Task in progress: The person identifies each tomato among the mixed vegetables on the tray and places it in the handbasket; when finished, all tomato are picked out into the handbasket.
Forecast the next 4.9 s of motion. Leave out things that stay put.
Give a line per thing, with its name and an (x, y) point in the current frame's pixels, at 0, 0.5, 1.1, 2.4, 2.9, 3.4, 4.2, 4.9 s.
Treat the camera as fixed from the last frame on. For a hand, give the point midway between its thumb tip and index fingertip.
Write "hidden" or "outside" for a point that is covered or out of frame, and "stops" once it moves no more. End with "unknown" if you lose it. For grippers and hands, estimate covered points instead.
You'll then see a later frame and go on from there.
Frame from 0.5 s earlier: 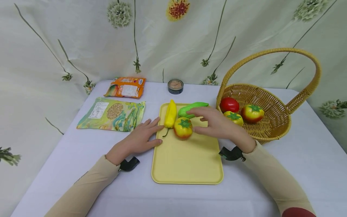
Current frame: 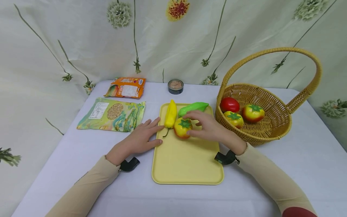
right hand: (178, 126) (176, 130) (176, 133) (175, 130) stops

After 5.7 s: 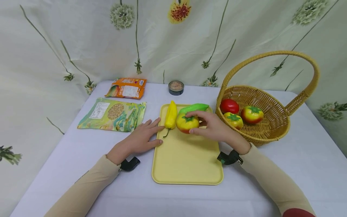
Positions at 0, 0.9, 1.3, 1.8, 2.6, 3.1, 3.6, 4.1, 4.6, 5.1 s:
yellow-red tomato: (188, 123) (248, 113) (254, 116) (255, 119) (253, 121) (253, 122) stops
right hand: (181, 124) (241, 113) (249, 116) (249, 119) (247, 121) (245, 123) stops

